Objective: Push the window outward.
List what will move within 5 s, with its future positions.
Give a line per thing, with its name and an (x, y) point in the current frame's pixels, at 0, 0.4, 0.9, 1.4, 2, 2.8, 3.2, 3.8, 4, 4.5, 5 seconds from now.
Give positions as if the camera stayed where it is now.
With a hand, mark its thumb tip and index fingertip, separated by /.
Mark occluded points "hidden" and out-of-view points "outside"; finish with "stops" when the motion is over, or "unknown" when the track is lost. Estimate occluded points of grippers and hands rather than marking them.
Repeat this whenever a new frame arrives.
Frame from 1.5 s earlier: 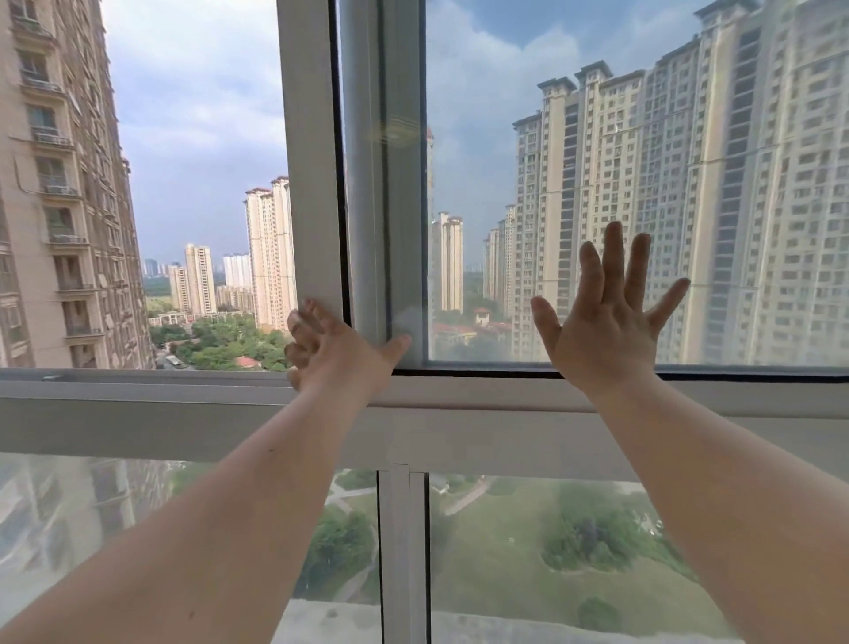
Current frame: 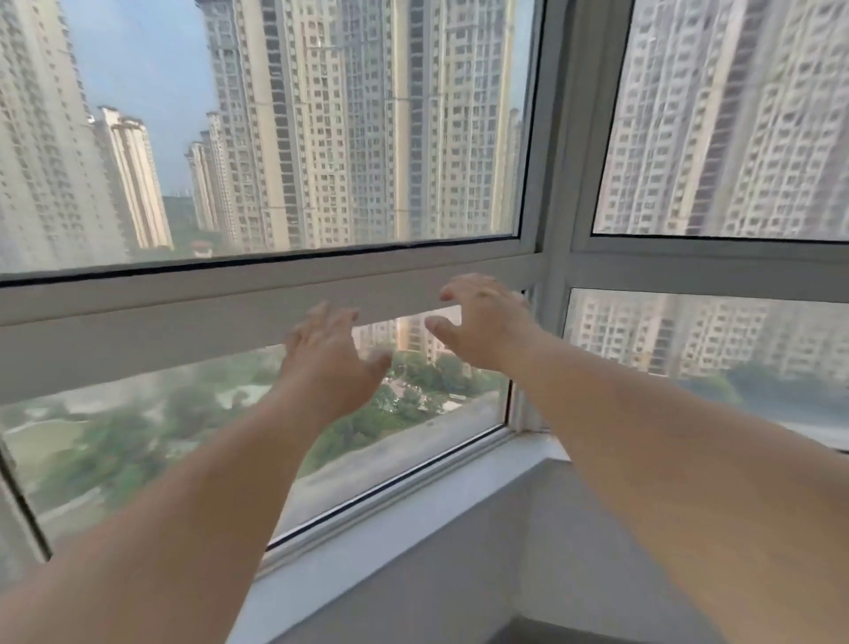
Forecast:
white-framed sliding window pane: (730, 122) (730, 122) (730, 122) (730, 122) (717, 146) (848, 130) outside outside outside outside outside
left hand: (386, 343)/(351, 301) (668, 305)/(620, 263) (730, 277)/(691, 243) (691, 196)/(671, 164) (733, 188)/(676, 173) outside (833, 202)/(804, 181) outside outside outside outside
right hand: (427, 311)/(439, 288) (688, 293)/(688, 264) (758, 277)/(763, 237) (724, 197)/(732, 159) (743, 204)/(745, 169) outside outside outside outside outside outside

